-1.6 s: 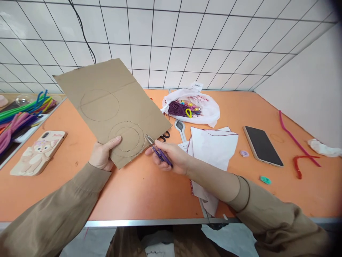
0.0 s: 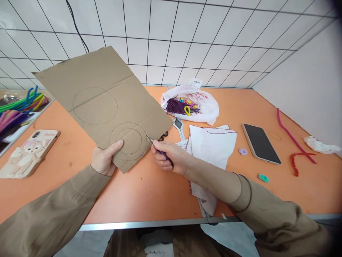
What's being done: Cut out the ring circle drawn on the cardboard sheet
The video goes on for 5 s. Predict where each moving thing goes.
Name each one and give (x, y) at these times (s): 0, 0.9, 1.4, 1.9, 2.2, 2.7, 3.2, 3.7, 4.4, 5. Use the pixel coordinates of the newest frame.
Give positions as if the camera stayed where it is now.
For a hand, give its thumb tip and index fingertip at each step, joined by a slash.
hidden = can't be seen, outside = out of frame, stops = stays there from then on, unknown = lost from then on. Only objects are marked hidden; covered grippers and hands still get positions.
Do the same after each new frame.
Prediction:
brown cardboard sheet with drawn circles: (107, 106) (107, 108) (108, 106) (106, 101) (103, 98) (103, 104) (106, 101) (108, 103) (107, 98) (106, 100)
left hand: (125, 139)/(117, 125) (124, 137)/(117, 125) (127, 140)/(116, 124) (128, 142)/(117, 125) (127, 140)/(118, 127) (125, 138)/(116, 125) (128, 139)/(118, 124) (130, 142)/(122, 127) stops

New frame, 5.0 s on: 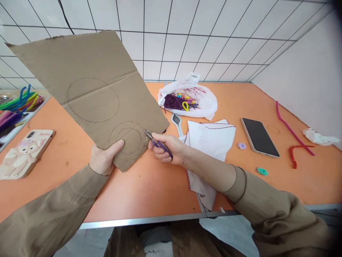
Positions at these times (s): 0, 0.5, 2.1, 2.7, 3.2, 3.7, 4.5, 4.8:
brown cardboard sheet with drawn circles: (99, 96) (97, 92) (100, 94) (100, 93) (97, 89) (97, 89) (106, 94) (106, 98)

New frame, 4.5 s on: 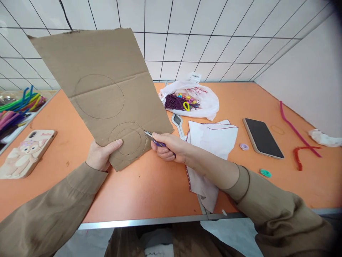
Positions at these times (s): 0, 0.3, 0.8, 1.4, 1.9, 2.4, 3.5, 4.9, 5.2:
brown cardboard sheet with drawn circles: (106, 95) (107, 98) (103, 94) (99, 86) (99, 85) (107, 104) (118, 106) (102, 81) (107, 83)
purple thread snips: (158, 143) (158, 143) (159, 142) (160, 142) (158, 141) (160, 140) (170, 142) (171, 141) (173, 139)
right hand: (151, 134)/(155, 147) (151, 132)/(152, 147) (151, 131)/(153, 146) (150, 132)/(155, 147) (150, 134)/(157, 146) (151, 128)/(154, 142) (155, 129)/(159, 129) (157, 133)/(162, 133) (159, 133)/(165, 138)

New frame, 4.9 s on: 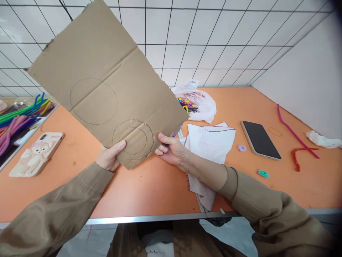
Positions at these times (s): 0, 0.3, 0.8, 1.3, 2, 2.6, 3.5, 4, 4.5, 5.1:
brown cardboard sheet with drawn circles: (108, 89) (113, 90) (112, 97) (115, 110) (122, 110) (138, 110) (136, 113) (135, 113) (129, 108) (154, 136)
purple thread snips: (170, 141) (171, 139) (166, 138) (158, 140) (148, 153) (185, 110) hidden hidden (182, 116) (167, 124)
left hand: (126, 140)/(121, 123) (127, 140)/(123, 123) (123, 134)/(118, 120) (120, 128)/(118, 121) (122, 134)/(118, 121) (124, 141)/(125, 125) (113, 147)/(120, 129) (115, 148)/(119, 128) (117, 136)/(117, 122) (126, 150)/(135, 136)
right hand: (157, 134)/(162, 135) (158, 134)/(164, 139) (151, 133)/(160, 136) (152, 135)/(149, 142) (141, 167)/(153, 164) (171, 115)/(172, 112) (170, 145)/(153, 137) (170, 147)/(155, 139) (173, 105)/(173, 116) (157, 132)/(156, 127)

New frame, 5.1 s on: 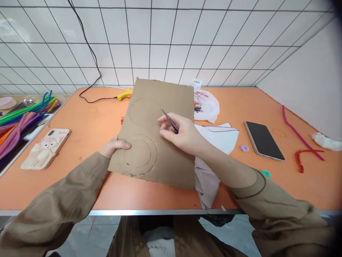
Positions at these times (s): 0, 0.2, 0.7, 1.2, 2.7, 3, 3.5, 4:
brown cardboard sheet with drawn circles: (158, 133) (159, 146) (158, 136) (157, 129) (151, 105) (151, 105) (148, 108) (152, 110)
purple thread snips: (171, 122) (158, 136) (162, 120) (166, 134) (160, 128) (160, 127) (162, 128) (168, 133)
left hand: (131, 146)/(139, 133) (132, 146)/(141, 134) (105, 134)/(129, 125) (133, 137)/(128, 121) (128, 138)/(129, 115) (129, 137)/(131, 115) (128, 143)/(127, 120) (121, 128)/(124, 116)
right hand: (162, 130)/(160, 125) (157, 129)/(152, 133) (164, 120)/(158, 126) (157, 121)/(157, 129) (160, 129)/(156, 138) (160, 129)/(157, 138) (161, 129)/(159, 139) (162, 124)/(153, 128)

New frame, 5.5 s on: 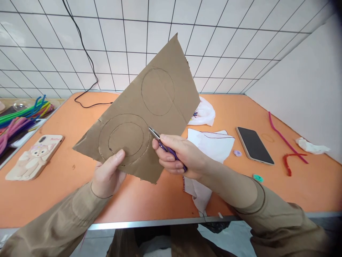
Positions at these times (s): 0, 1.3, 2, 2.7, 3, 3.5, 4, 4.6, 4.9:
brown cardboard sheet with drawn circles: (147, 118) (149, 120) (150, 120) (151, 120) (151, 121) (151, 125) stops

